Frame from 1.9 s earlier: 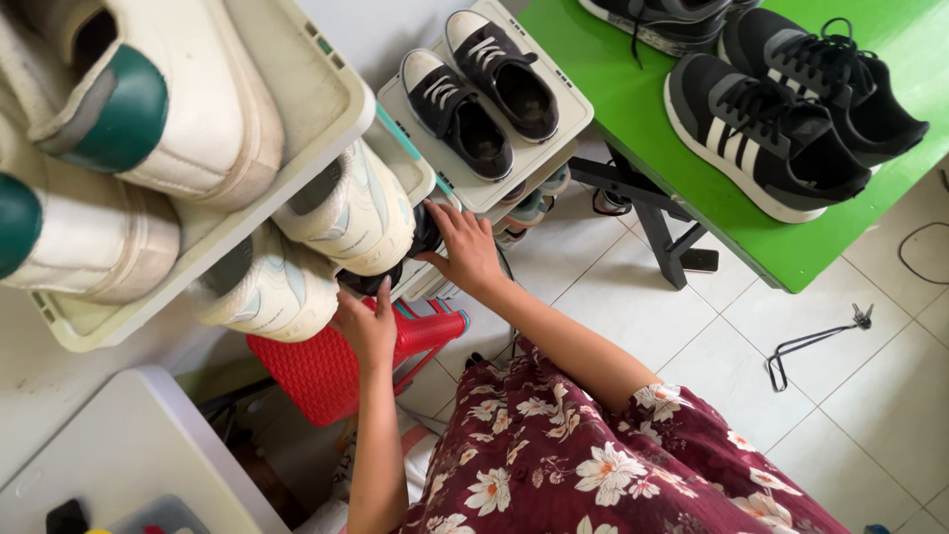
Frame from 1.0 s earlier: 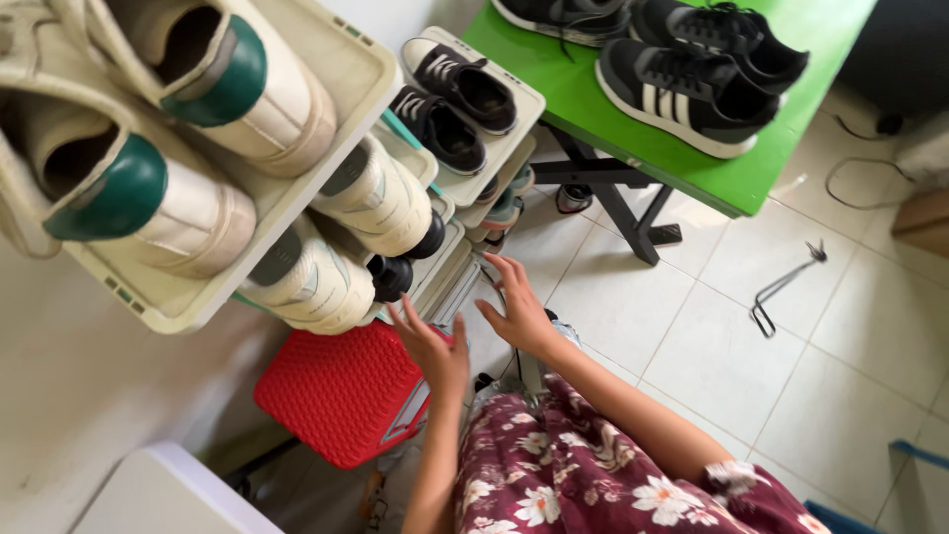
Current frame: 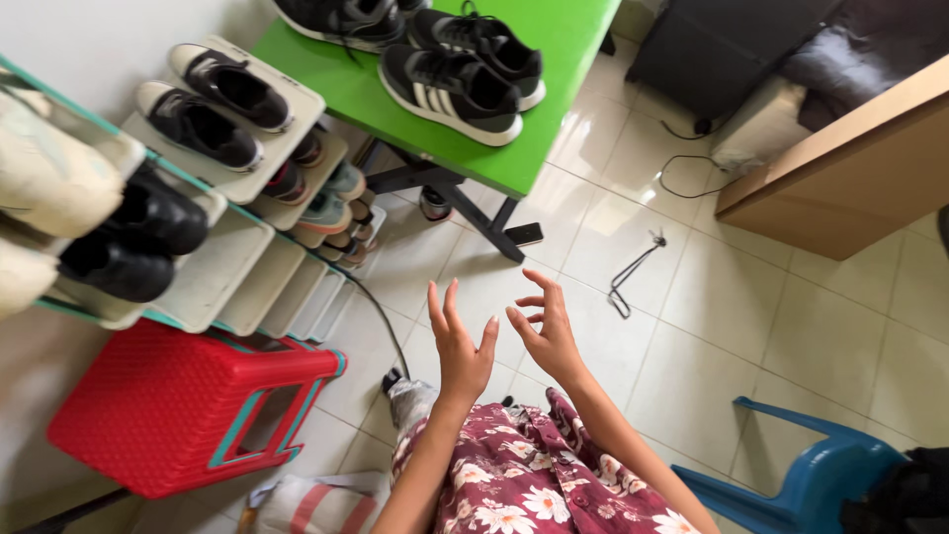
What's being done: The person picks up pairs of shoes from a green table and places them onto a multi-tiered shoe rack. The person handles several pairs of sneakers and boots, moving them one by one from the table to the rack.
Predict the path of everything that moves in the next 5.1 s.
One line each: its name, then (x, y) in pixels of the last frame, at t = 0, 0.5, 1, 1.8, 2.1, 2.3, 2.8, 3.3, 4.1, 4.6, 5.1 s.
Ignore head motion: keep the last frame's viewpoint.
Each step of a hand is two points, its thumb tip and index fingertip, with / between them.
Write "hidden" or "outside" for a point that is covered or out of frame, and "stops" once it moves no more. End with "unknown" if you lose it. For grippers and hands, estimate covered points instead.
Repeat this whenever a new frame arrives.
black sneaker with white stripes: (449, 96) (449, 96) (449, 96) (449, 96) (449, 96) (449, 96) (449, 96) (454, 100) (482, 101) (485, 105) (512, 119)
black sneaker with white stripes: (477, 52) (477, 52) (477, 52) (477, 52) (477, 52) (477, 52) (477, 52) (474, 45) (480, 40) (504, 41) (541, 65)
left hand: (496, 318)/(452, 281) (606, 240)/(569, 198) (654, 121)/(629, 77) (662, 30)/(621, 20) (594, 29)/(557, 31) (553, 37)/(519, 36) (494, 83)/(467, 114) (499, 115)/(474, 138) (529, 98)/(514, 130) (518, 118)/(482, 139) (541, 134)/(508, 153)
right hand: (507, 311)/(525, 273) (608, 241)/(624, 210) (654, 137)/(669, 112) (667, 24)/(652, 7) (620, 16)/(601, 5) (587, 13)/(570, 4) (523, 28)/(511, 31) (513, 51)/(497, 52) (527, 38)/(497, 36) (548, 55)/(523, 46) (581, 82)/(562, 76)

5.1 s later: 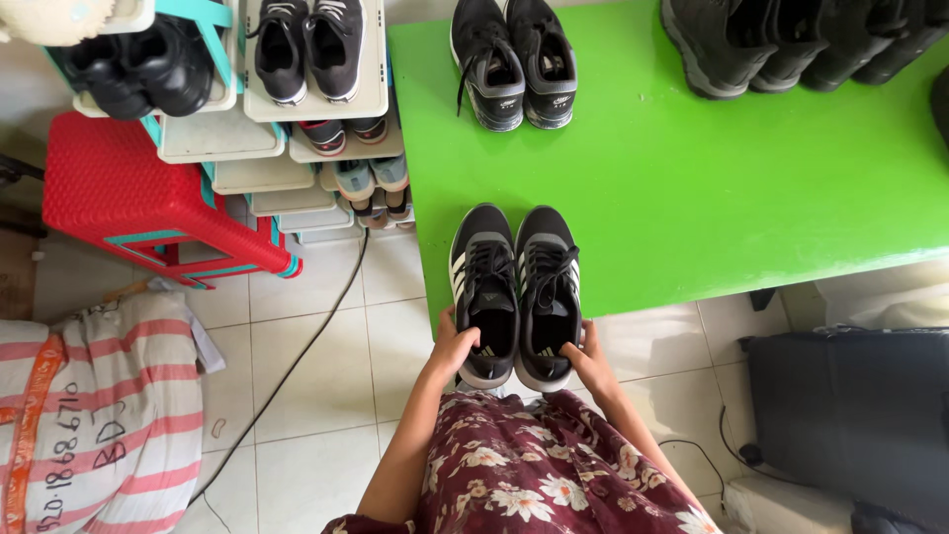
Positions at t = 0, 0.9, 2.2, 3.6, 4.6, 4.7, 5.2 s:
black sneaker with white stripes: (485, 294) (450, 457) (193, 423) (210, 236) (174, 206) (181, 206) (184, 196)
black sneaker with white stripes: (547, 295) (526, 445) (276, 398) (256, 228) (226, 204) (230, 202) (230, 178)
left hand: (475, 337)/(453, 308) outside/(414, 497) (152, 519)/(135, 467) (165, 243)/(185, 235) (161, 238)/(133, 203) (166, 230)/(138, 195) (163, 211)/(142, 178)
right hand: (566, 348)/(573, 320) outside/(557, 497) (263, 487)/(283, 433) (215, 256)/(250, 230) (181, 232)/(220, 209) (186, 226)/(224, 204) (199, 203)/(210, 165)

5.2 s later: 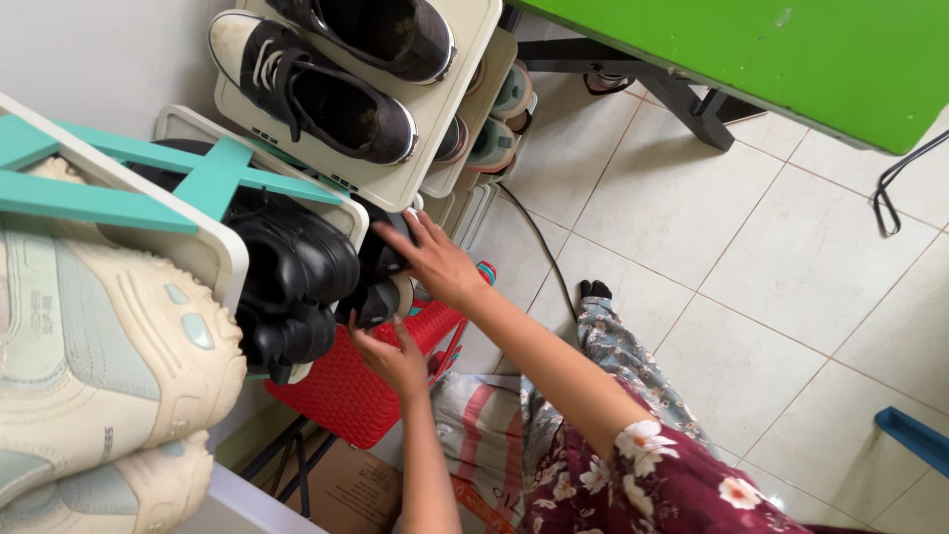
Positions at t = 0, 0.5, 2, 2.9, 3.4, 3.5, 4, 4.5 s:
black sneaker with white stripes: (378, 300) (379, 304) (407, 181) stops
black sneaker with white stripes: (383, 245) (397, 244) (428, 123) stops
left hand: (398, 315)/(352, 312) (400, 319)/(352, 303) (765, 468)/(703, 400) outside outside outside outside outside
right hand: (411, 272)/(381, 226) (419, 291)/(413, 224) (804, 495)/(849, 421) outside outside outside outside outside

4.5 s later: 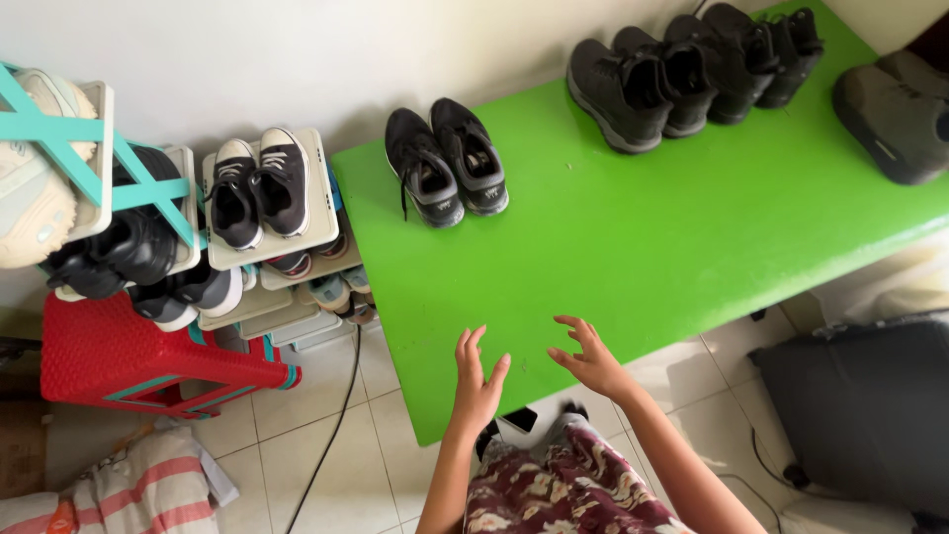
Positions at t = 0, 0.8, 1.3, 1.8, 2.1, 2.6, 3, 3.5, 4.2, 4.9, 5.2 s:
black and gray sneaker: (423, 166) (423, 166) (428, 207) (459, 242) (467, 250) (471, 278) (477, 318) (489, 345) (514, 477) outside outside
black and gray sneaker: (470, 156) (470, 156) (475, 174) (503, 214) (513, 223) (521, 256) (533, 304) (554, 338) (586, 463) (441, 523) outside
left hand: (506, 355)/(481, 326) (478, 236)/(439, 212) (489, 244)/(473, 239) (510, 272)/(505, 282) (517, 283)/(494, 287) (496, 317)/(469, 306) (487, 363)/(460, 341) (490, 414)/(461, 374) outside/(497, 533) outside outside
right hand: (550, 351)/(558, 319) (510, 223)/(501, 185) (513, 219)/(513, 208) (546, 256)/(550, 253) (561, 258)/(557, 247) (557, 287)/(562, 265) (560, 350)/(567, 326) (579, 409)/(584, 383) outside/(630, 529) outside outside

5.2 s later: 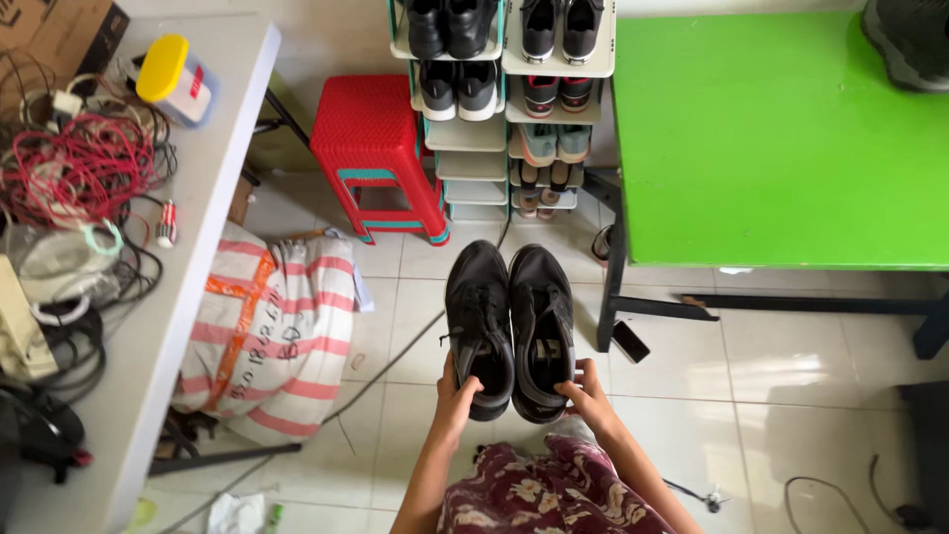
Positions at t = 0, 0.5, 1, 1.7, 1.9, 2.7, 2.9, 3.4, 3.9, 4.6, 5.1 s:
black and gray sneaker: (480, 328) (434, 276) (418, 217) (447, 183) (457, 183) (471, 179) (468, 178) (459, 156) stops
black and gray sneaker: (541, 331) (487, 281) (455, 210) (483, 170) (494, 167) (498, 167) (495, 167) (482, 145) stops
left hand: (478, 383)/(458, 346) (434, 322)/(422, 296) (410, 261)/(400, 246) (431, 210)/(434, 197) (442, 201)/(442, 185) (461, 193)/(450, 169) (456, 185)/(447, 166) (456, 195)/(447, 174) (450, 210)/(451, 187) (441, 227)/(455, 200) (503, 322)/(522, 289)
right hand: (562, 385)/(569, 367) (507, 328)/(518, 321) (464, 266)/(480, 263) (469, 213)/(494, 207) (481, 200)/(504, 193) (478, 201)/(497, 188) (474, 197)/(495, 180) (465, 206)/(493, 188) (448, 213)/(480, 200) (436, 232)/(474, 232) (501, 320)/(545, 324)

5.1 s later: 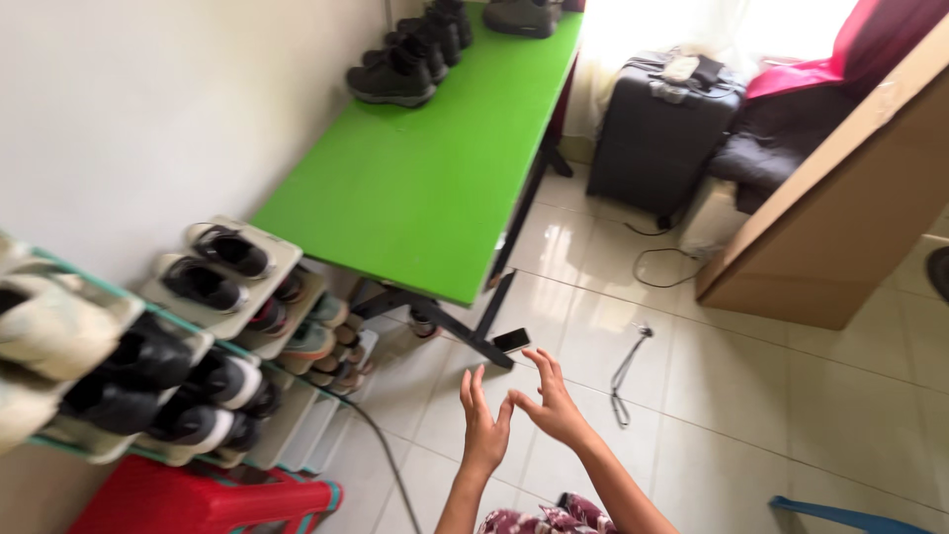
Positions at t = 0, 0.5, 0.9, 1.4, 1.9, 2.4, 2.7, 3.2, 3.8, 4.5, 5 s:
olive-brown lace-up boot: (519, 18) (519, 18) (519, 18) (519, 18) (519, 18) (519, 18) (519, 18) (519, 18) (500, 23) (503, 44) (505, 46)
olive-brown lace-up boot: hidden hidden outside outside outside outside outside outside (511, 3) (510, 32) (517, 46)
left hand: (512, 395)/(479, 366) (569, 308)/(542, 284) (568, 212)/(547, 195) (588, 130)/(571, 119) (601, 70)/(582, 68) (558, 19)/(541, 21) (544, 10)/(528, 13) (515, 3)/(499, 22) (522, 20)/(502, 40) (528, 35)/(514, 61) (525, 43)/(502, 61)
right hand: (510, 394)/(524, 350) (602, 307)/(614, 275) (595, 212)/(609, 189) (610, 128)/(618, 115) (629, 54)/(628, 50) outside outside outside outside (534, 15)/(533, 12) (539, 26)/(532, 27)

